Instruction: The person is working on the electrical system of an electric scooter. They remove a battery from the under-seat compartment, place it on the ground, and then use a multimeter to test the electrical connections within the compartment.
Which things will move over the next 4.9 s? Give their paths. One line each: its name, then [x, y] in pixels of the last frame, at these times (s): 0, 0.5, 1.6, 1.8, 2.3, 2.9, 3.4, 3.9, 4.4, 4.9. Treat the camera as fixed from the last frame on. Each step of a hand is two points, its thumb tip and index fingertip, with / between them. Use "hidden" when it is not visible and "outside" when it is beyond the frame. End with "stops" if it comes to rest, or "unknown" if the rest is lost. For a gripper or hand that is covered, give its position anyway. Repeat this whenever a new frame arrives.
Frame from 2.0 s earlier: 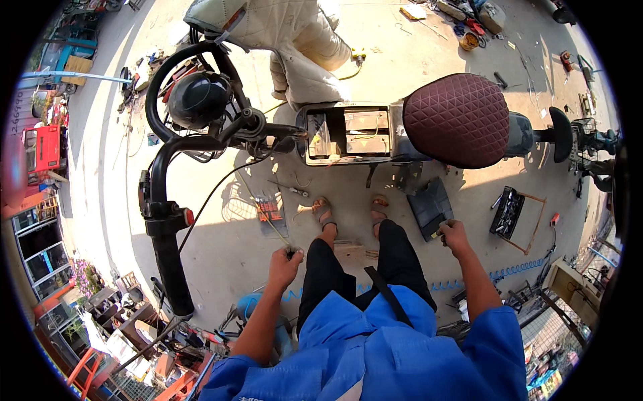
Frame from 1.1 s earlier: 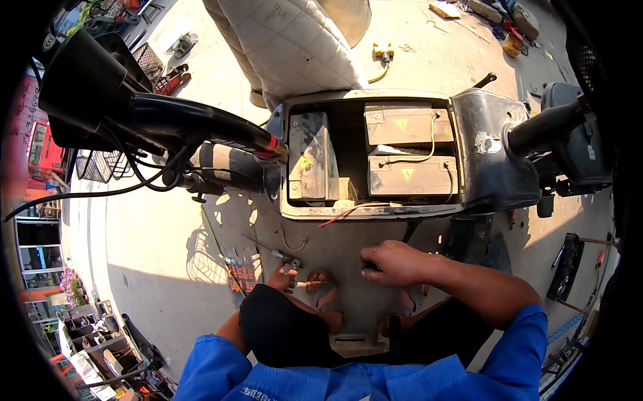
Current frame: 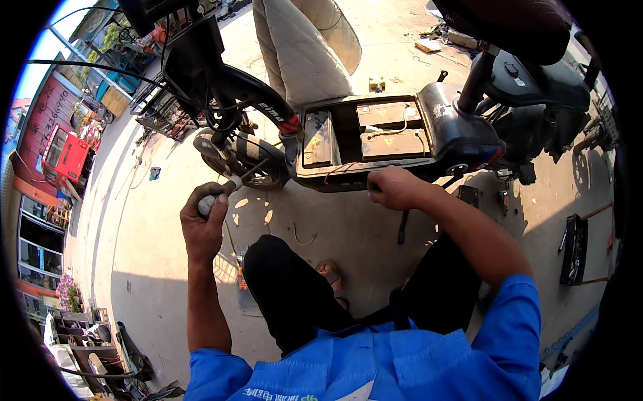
gray-green lead-acid battery: [320, 139] [320, 139] [320, 139] [320, 139] [320, 139] [326, 130] [327, 132] [332, 131] stops
gray-handled screwdriver: [232, 185] [288, 159] [283, 135] [277, 138] [265, 145] [259, 150] [262, 151] [242, 151] [240, 242] [256, 250]
left hand: [221, 196]/[221, 189] [297, 164]/[295, 155] [288, 130]/[286, 128] [269, 134]/[271, 134] [241, 144]/[245, 142] [239, 150]/[242, 150] [234, 153]/[240, 152] [207, 156]/[216, 151] [243, 251]/[238, 244] [265, 257]/[262, 254]
right hand: [374, 196]/[378, 191] [380, 188]/[385, 184] [376, 187]/[381, 185] [366, 173]/[370, 172] [355, 151]/[360, 146] [314, 155]/[346, 127] [314, 156]/[349, 125] [316, 153]/[353, 129] [322, 148]/[353, 129] [323, 145]/[356, 128]

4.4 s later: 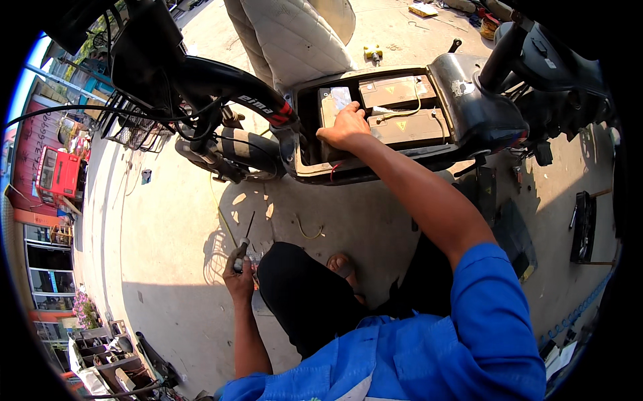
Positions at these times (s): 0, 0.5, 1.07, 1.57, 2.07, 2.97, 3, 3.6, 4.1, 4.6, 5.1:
gray-handled screwdriver: [243, 246] [262, 249] [260, 245] [259, 242] [259, 242] [259, 242] [259, 242] hidden hidden hidden hidden
left hand: [247, 257]/[242, 249] [272, 257]/[268, 253] [341, 154]/[325, 145] [340, 150]/[330, 140] [344, 152]/[334, 138] [345, 153]/[337, 144] [345, 153]/[337, 144] [322, 133]/[316, 121] [324, 87]/[315, 94] [318, 85]/[324, 101] [316, 91]/[329, 97]
right hand: [323, 134]/[357, 108] [324, 130]/[360, 106] [325, 123]/[354, 107] [329, 122]/[355, 113] [330, 121]/[354, 113] [332, 124]/[354, 121] [332, 124]/[354, 121] [324, 124]/[359, 110] [335, 126]/[354, 112] [316, 156]/[358, 110] [321, 159]/[355, 111]

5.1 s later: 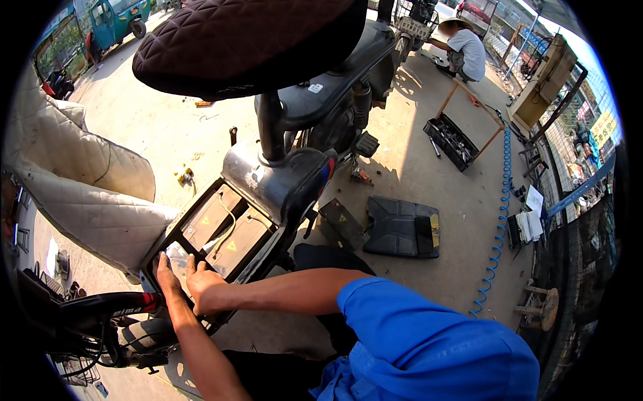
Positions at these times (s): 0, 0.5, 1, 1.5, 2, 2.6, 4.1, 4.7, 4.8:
gray-green lead-acid battery: [180, 265] [179, 268] [186, 268] [186, 265] [186, 263] [164, 256] [460, 290] [460, 296] [459, 296]
left hand: [159, 251]/[172, 248] [155, 253]/[169, 251] [162, 252]/[177, 250] [165, 253]/[173, 252] [159, 248]/[170, 246] [130, 248]/[139, 241] [332, 282]/[329, 276] [304, 297]/[304, 287] [300, 300]/[297, 287]
right hand: [202, 311]/[195, 254] [200, 309]/[194, 256] [199, 309]/[200, 252] [198, 302]/[204, 259] [192, 296]/[200, 250] [183, 292]/[181, 241] [471, 276]/[481, 260] [463, 310]/[481, 293] [460, 308]/[480, 289]

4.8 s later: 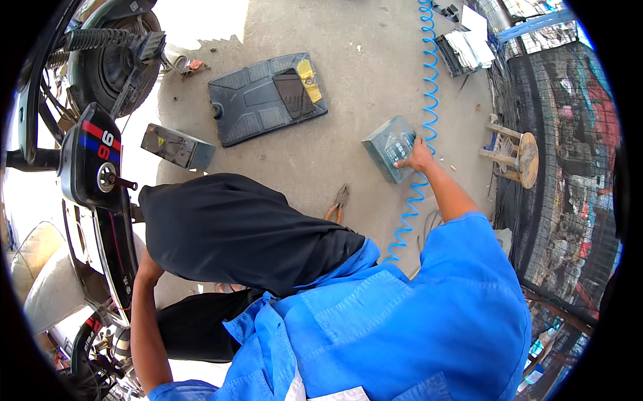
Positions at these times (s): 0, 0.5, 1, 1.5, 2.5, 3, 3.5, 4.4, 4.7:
gray-green lead-acid battery: [392, 149] [391, 150] [380, 161] [374, 166] [374, 156] [374, 156] [374, 156] hidden hidden
left hand: [170, 247]/[168, 233] [173, 249]/[169, 236] [171, 256]/[172, 245] [173, 262]/[172, 256] [172, 268]/[169, 265] [164, 328]/[161, 320] [149, 343]/[153, 339] [157, 312]/[147, 302] [171, 302]/[161, 296]
right hand: [396, 166]/[420, 135] [394, 165]/[420, 134] [390, 174]/[408, 157] [376, 176]/[392, 164] [292, 184]/[283, 167] [231, 140]/[232, 131] [139, 126]/[143, 117] [168, 276]/[160, 264] [175, 276]/[168, 267]

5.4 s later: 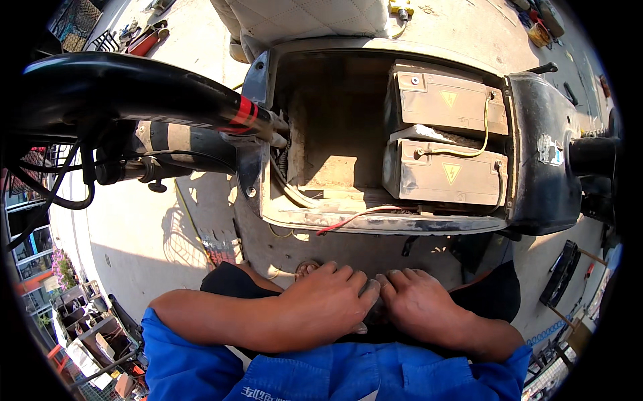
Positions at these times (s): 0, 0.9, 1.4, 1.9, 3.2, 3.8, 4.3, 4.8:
left hand: [354, 325]/[367, 284] [349, 314]/[361, 269] [351, 307]/[354, 264] [338, 296]/[342, 260] [354, 326]/[366, 281] [349, 326]/[362, 279] [345, 317]/[356, 272] [345, 318]/[355, 271]
right hand: [392, 301]/[385, 278] [393, 297]/[393, 277] [390, 304]/[397, 288] [390, 300]/[395, 287] [393, 298]/[391, 274] [384, 309]/[385, 271] [390, 315]/[388, 272] [390, 319]/[387, 272]

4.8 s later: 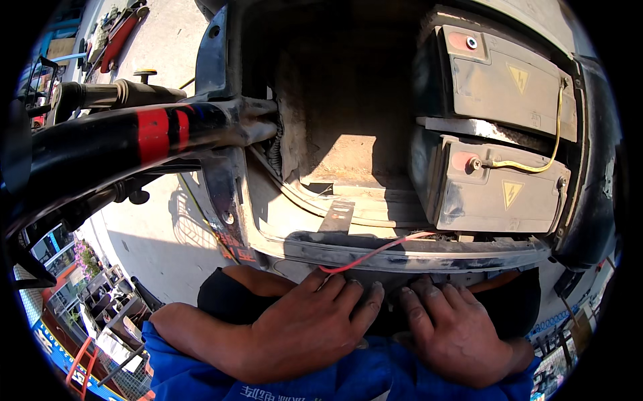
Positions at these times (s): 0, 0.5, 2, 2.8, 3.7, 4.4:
long black brake cable: [32, 253] [32, 253] [32, 253] [32, 253] hidden [107, 335]
left hand: [356, 341]/[370, 289] [358, 337]/[371, 287] [270, 289]/[241, 260] [135, 322]/[99, 288] unknown
right hand: [404, 343]/[408, 294] [400, 342]/[409, 301] [348, 173]/[347, 141] [338, 162]/[338, 135] [279, 138]/[291, 105] [280, 161]/[294, 120]

